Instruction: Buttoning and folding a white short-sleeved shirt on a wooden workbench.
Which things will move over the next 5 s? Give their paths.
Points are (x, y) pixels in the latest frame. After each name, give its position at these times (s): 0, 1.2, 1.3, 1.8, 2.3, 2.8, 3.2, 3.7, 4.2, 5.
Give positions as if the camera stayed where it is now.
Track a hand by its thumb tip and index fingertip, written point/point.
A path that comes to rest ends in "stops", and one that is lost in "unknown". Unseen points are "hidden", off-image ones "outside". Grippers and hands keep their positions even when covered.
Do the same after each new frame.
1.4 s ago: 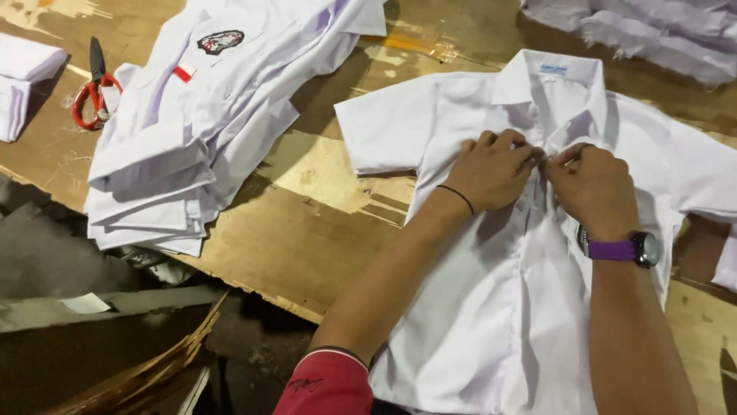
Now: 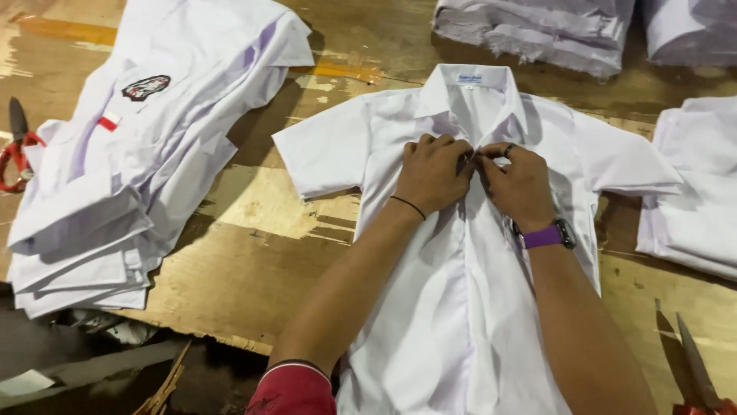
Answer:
right hand: (481, 158)/(479, 152) (474, 169)/(482, 168) (481, 169)/(485, 170) (489, 167)/(488, 164) (486, 161)/(482, 159) (484, 162)/(483, 158) (480, 163)/(480, 156) (480, 165)/(476, 157) (479, 165)/(488, 156) (487, 163)/(497, 153)

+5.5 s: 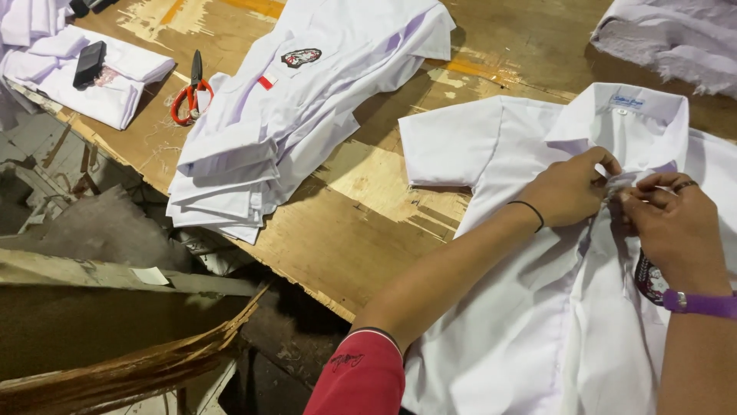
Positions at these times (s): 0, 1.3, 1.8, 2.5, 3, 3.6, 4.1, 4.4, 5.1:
white short-sleeved shirt: (587, 267) (580, 266) (583, 266) (586, 273) (590, 280) (603, 272) (595, 273) (596, 277) (603, 279)
left hand: (603, 189)/(614, 178) (597, 194)/(602, 188) (599, 192)/(607, 192) (568, 248)/(575, 240) (580, 250)/(585, 247) (600, 245)/(600, 240) (593, 242)/(601, 238) (589, 242)/(600, 238) (593, 249)/(599, 231)
right hand: (624, 195)/(642, 190) (622, 205)/(620, 197) (624, 200)/(615, 200) (606, 246)/(611, 247) (615, 261)/(607, 256) (620, 257)/(618, 252) (610, 259)/(613, 251) (613, 257)/(615, 248) (615, 257)/(626, 240)

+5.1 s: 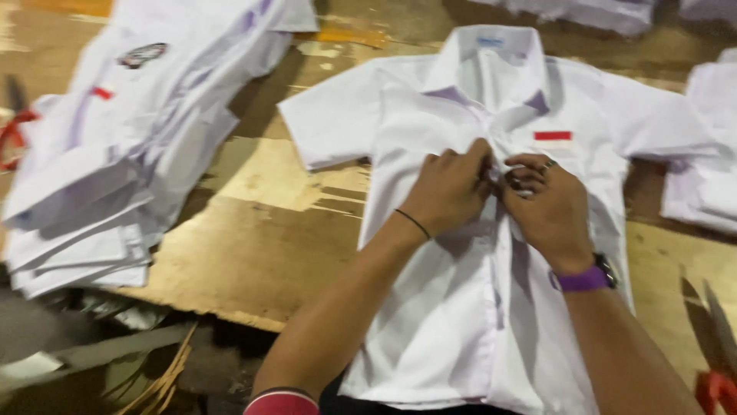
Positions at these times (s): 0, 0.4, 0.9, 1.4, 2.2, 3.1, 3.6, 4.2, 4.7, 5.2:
white short-sleeved shirt: (497, 207) (491, 209) (490, 210) (490, 206) (495, 206) (496, 217) (497, 222) (500, 219) (501, 220) (491, 223)
left hand: (483, 183)/(483, 165) (483, 185)/(484, 168) (485, 184)/(488, 177) (477, 179)/(483, 175) (491, 180)/(488, 162) (480, 248)/(484, 202) (473, 395)/(496, 346) (486, 256)/(491, 248) (490, 254)/(499, 241) (483, 248)/(503, 238)
right hand: (501, 184)/(506, 166) (504, 194)/(504, 166) (496, 193)/(497, 169) (496, 194)/(503, 172) (502, 188)/(500, 188) (517, 199)/(521, 197) (510, 261)/(521, 266) (517, 267)/(517, 257) (511, 251)/(521, 249) (504, 262)/(507, 252)

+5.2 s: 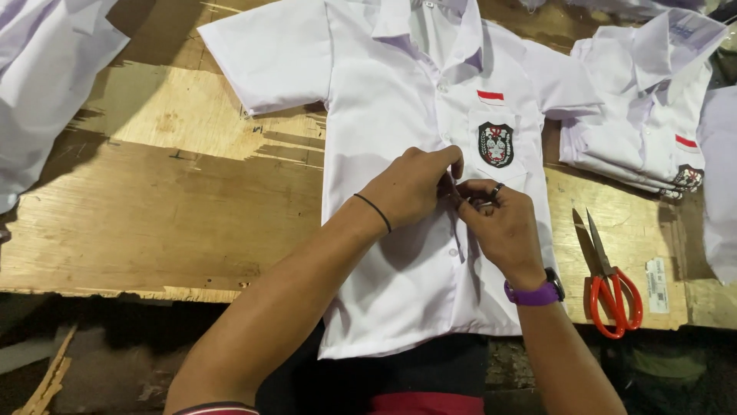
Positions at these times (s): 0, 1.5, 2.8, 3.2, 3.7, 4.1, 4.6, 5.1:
left hand: (439, 188)/(457, 176) (446, 187)/(455, 185) (448, 192)/(453, 170) (446, 196)/(454, 154) (447, 194)/(456, 150) (449, 191)/(456, 154) (449, 191)/(464, 142) (435, 197)/(451, 171)

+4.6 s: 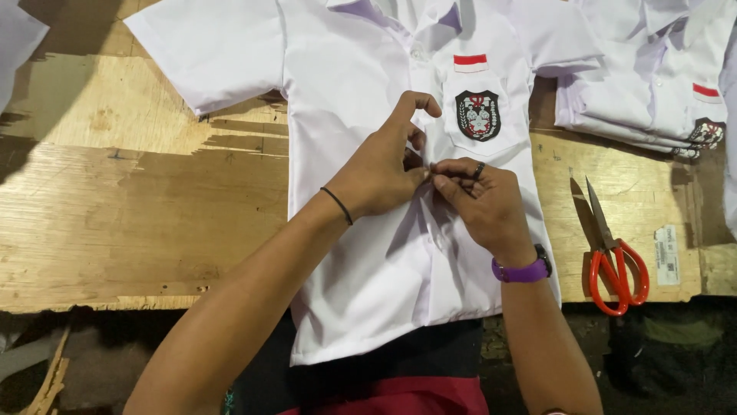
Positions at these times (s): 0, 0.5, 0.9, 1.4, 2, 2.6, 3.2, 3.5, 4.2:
left hand: (424, 172)/(438, 116) (410, 180)/(425, 150) (426, 287)/(433, 251) (416, 301)/(431, 269) (436, 259)/(437, 246) (430, 254)/(441, 243) (436, 254)/(437, 236) (434, 252)/(434, 235) (436, 248)/(437, 246)
right hand: (436, 175)/(435, 169) (446, 190)/(447, 176) (458, 241)/(459, 228) (468, 247)/(457, 243) (456, 248)/(451, 244) (457, 251)/(447, 241) (456, 249)/(447, 242) (454, 252)/(444, 244) (434, 266)/(443, 245)

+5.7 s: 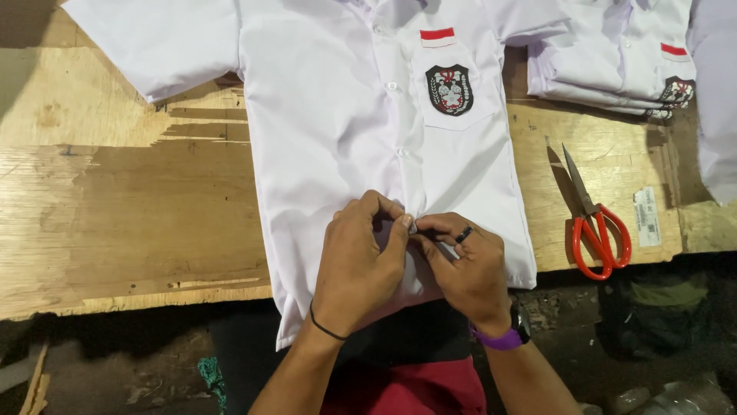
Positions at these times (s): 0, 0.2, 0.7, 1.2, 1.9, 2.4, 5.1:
white short-sleeved shirt: (396, 121) (397, 121) (397, 120) (398, 122) (398, 122) (399, 126) (370, 140)
left hand: (404, 218)/(404, 222) (405, 216)/(402, 223) (416, 226)/(408, 208) (404, 235)/(408, 222) (406, 232)/(414, 226) (409, 232)/(417, 228) unknown
right hand: (420, 231)/(416, 226) (409, 234)/(414, 227) (420, 230)/(419, 224) (415, 223)/(414, 227) (416, 230)/(411, 226) (419, 241)/(415, 230) outside

